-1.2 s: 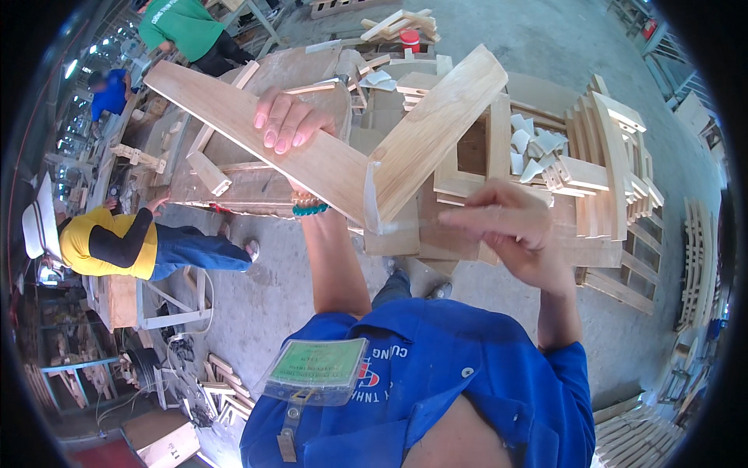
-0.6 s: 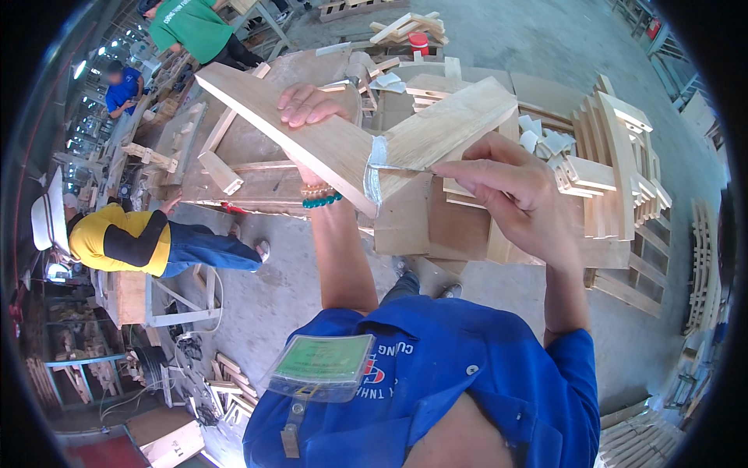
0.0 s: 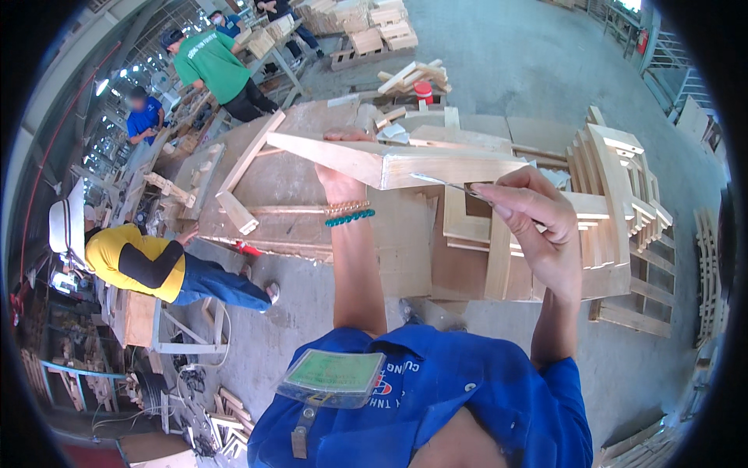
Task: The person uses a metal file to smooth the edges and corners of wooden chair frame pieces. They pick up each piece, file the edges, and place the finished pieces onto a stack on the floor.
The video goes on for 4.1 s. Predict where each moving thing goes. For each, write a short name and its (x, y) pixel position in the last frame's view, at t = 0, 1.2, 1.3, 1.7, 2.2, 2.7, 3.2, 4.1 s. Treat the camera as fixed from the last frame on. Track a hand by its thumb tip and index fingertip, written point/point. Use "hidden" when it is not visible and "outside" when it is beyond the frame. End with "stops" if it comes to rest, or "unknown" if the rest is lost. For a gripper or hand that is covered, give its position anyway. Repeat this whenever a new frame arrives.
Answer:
L-shaped wooden chair frame piece: (356, 163) (388, 141) (390, 144) (425, 185) (476, 256) (518, 259) (498, 270) (521, 291)
thin metal file: (467, 190) (438, 199) (443, 218) (593, 266) (614, 312) (569, 313) (557, 321) (586, 310)
left hand: (313, 138)/(322, 144) (337, 127)/(361, 111) (337, 129)/(359, 116) (341, 115)/(377, 117) (517, 259)/(491, 253) (528, 272)/(513, 256) (529, 309)/(510, 286) (473, 219)/(509, 221)
right hand: (498, 210)/(480, 191) (468, 212)/(448, 196) (472, 227)/(453, 214) (579, 268)/(572, 258) (598, 300)/(593, 299) (560, 307)/(551, 314) (560, 320)/(560, 316) (593, 300)/(594, 316)

